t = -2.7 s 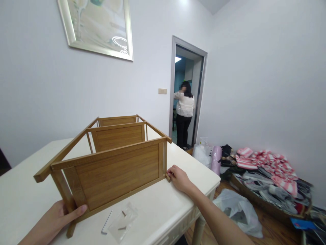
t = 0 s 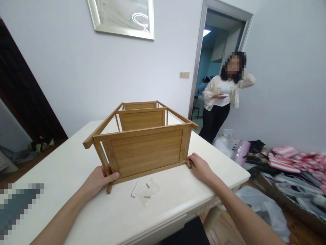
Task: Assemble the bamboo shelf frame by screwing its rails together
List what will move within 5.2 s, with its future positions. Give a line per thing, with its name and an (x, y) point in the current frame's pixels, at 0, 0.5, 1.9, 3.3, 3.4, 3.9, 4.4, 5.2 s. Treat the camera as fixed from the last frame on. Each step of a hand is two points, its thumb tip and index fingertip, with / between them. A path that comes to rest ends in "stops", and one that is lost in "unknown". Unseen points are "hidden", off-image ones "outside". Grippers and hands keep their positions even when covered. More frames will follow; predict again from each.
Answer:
small metal screw: (148, 185) (148, 185) (148, 185) (146, 178) (146, 178) (122, 181) (109, 178) (109, 179)
left hand: (120, 173)/(120, 170) (121, 174)/(120, 171) (119, 169)/(119, 169) (143, 179)/(148, 183) (142, 178)/(149, 178) (120, 181)/(122, 182) (105, 179)/(107, 177) (102, 182)/(106, 181)
right hand: (191, 161)/(188, 163) (191, 160)/(188, 162) (190, 160)/(188, 162) (191, 158)/(188, 160) (188, 161)/(185, 161) (143, 181)/(139, 184) (124, 176)/(117, 177) (129, 178)/(114, 173)

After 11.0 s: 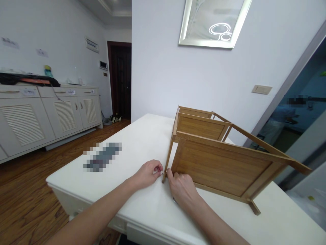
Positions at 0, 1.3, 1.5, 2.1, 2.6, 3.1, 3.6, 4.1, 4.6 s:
right hand: (174, 178)/(169, 172) (175, 178)/(169, 172) (174, 178)/(169, 171) (174, 179)/(169, 172) (174, 179)/(169, 172) (175, 179)/(170, 174) (178, 178)/(171, 176) (193, 205)/(185, 200) (198, 201)/(194, 196)

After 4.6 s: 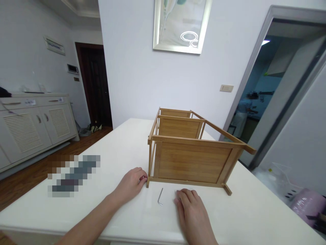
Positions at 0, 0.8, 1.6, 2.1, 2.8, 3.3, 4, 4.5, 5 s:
bamboo shelf frame: (185, 146) (185, 146) (185, 146) (188, 148) (183, 145) (173, 139) (179, 132) (176, 133) (172, 134)
L-shaped hex key: (160, 197) (162, 190) (165, 191) hidden hidden hidden hidden hidden hidden
left hand: (144, 176)/(146, 180) (159, 198)/(163, 205) (160, 200)/(161, 203) (152, 180)/(153, 187) (154, 160)/(153, 154) (162, 160)/(162, 158) (181, 158)/(185, 159) (165, 158)/(170, 154) (162, 162)/(168, 161)

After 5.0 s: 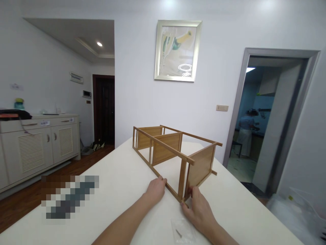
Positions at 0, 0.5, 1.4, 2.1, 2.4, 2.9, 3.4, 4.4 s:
bamboo shelf frame: (169, 155) (166, 156) (160, 159) stops
L-shaped hex key: hidden hidden hidden (161, 183) (156, 180) (154, 178) hidden hidden
clear plastic bag with a screw: (182, 231) (182, 231) (182, 231) (182, 231) (182, 231) (182, 231) (174, 233) (119, 195)
left hand: (158, 186)/(165, 185) (157, 189)/(165, 187) (155, 188)/(160, 192) (161, 182)/(164, 186) (156, 180)/(160, 181) (159, 176)/(161, 174) (166, 227)/(171, 230) (122, 189)/(122, 190)
right hand: (186, 202)/(187, 192) (187, 207)/(188, 211) (187, 213)/(188, 216) (189, 231)/(189, 216) (179, 236)/(186, 214) (181, 205)/(188, 210) (182, 203)/(189, 211) (182, 201)/(190, 212)

